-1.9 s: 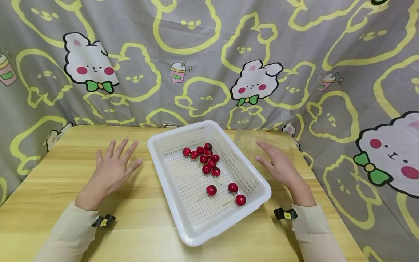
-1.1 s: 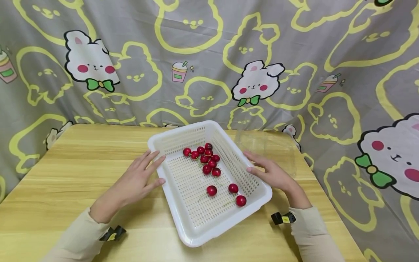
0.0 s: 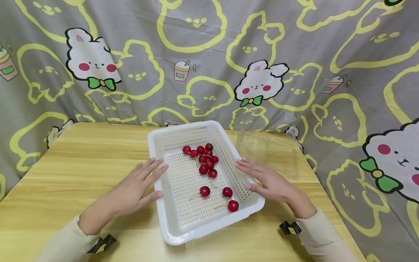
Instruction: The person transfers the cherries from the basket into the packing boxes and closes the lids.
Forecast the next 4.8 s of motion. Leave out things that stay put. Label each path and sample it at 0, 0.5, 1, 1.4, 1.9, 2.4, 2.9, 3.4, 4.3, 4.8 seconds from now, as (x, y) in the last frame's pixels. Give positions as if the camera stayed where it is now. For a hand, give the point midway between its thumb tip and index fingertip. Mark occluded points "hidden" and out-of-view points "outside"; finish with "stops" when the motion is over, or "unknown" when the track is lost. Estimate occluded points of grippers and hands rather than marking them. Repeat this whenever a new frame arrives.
white plastic basket: (203, 180) (198, 180) (189, 174) (181, 170) (174, 165) (166, 162) (158, 160) (150, 157) stops
clear plastic clamshell box: (266, 152) (266, 152) (266, 152) (266, 152) (266, 152) (266, 152) (266, 152) (266, 152) (265, 153) (258, 155)
left hand: (163, 179) (159, 177) (147, 166) (144, 171) (159, 204) (151, 206) (142, 203) (134, 198) (162, 197) (164, 197)
right hand: (242, 177) (238, 179) (230, 178) (222, 175) (213, 171) (205, 169) (207, 169) (228, 157) (240, 153) (236, 161)

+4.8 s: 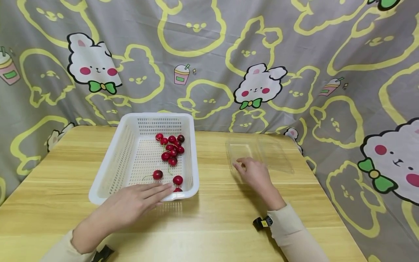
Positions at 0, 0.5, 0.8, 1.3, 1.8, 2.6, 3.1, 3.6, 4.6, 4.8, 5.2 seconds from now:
white plastic basket: (150, 159) (150, 159) (150, 159) (150, 159) (150, 159) (151, 163) (158, 168) (160, 169) (160, 169) (160, 168) (166, 173)
clear plastic clamshell box: (258, 156) (251, 157) (249, 157) (246, 157) (240, 159) (238, 163) (236, 163) (233, 160) (236, 158) stops
left hand: (165, 198) (161, 200) (162, 207) (166, 208) (165, 208) (166, 220) (174, 228) (160, 209) (120, 157) (122, 155) (127, 160)
right hand: (236, 163) (238, 175) (241, 177) (231, 170) (239, 179) (251, 190) (250, 187) (245, 181) (216, 148) (205, 139) (181, 121)

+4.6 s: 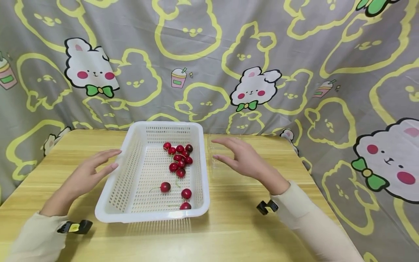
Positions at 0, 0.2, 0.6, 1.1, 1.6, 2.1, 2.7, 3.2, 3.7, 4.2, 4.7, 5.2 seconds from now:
white plastic basket: (158, 171) (158, 171) (164, 175) (165, 176) stops
red cherry: (167, 146) (167, 146) (167, 146) (167, 146) (167, 146) (167, 146) (168, 151) (161, 154) (157, 146) (154, 138) (148, 136) (146, 136)
red cherry: (172, 151) (172, 151) (172, 151) (172, 151) (172, 151) (172, 151) (170, 159) (169, 163) (155, 165) stops
left hand: (117, 159) (119, 158) (125, 163) (127, 163) (129, 165) (129, 164) (129, 165) (129, 164) (130, 164) (130, 164) (130, 165) (132, 168)
right hand: (213, 150) (202, 140) (179, 123) (164, 123) (163, 132) (167, 144) (171, 154) (163, 156) (155, 147) (153, 139) stops

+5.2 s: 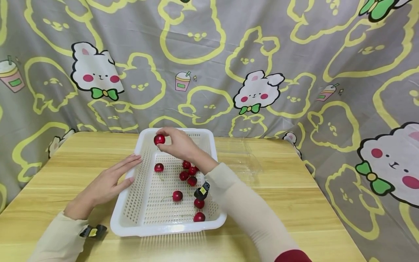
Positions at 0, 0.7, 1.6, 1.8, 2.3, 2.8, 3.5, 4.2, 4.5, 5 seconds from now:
red cherry: (159, 140) (182, 132) (220, 144) (225, 149) (235, 159) (239, 168) (243, 177) (245, 182) stops
right hand: (156, 139) (179, 133) (219, 144) (225, 150) (234, 161) (238, 169) (242, 179) (243, 180) (243, 177) (238, 167)

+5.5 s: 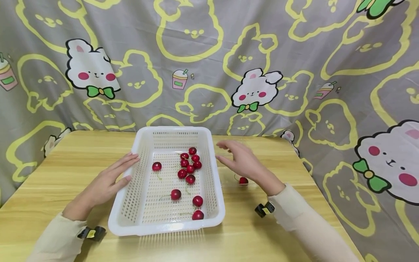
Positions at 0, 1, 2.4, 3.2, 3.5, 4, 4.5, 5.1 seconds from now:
red cherry: (185, 156) (185, 156) (183, 157) (175, 157) (171, 153) (169, 149) (167, 144) (169, 139)
right hand: (217, 151) (172, 130) (180, 156) (175, 161) (170, 155) (167, 152) (164, 147) (166, 141)

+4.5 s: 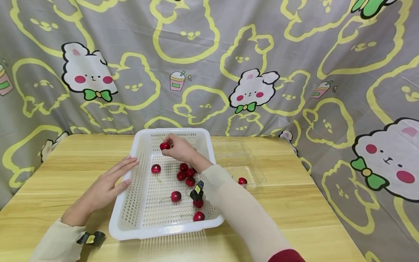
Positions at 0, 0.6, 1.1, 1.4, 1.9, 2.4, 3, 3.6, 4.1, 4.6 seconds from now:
red cherry: (165, 146) (167, 141) (180, 133) (191, 133) (215, 135) (228, 146) (238, 160) (239, 169) (236, 176) (235, 179)
right hand: (162, 149) (164, 143) (177, 136) (188, 135) (213, 137) (226, 148) (237, 162) (240, 172) (236, 180) (235, 179)

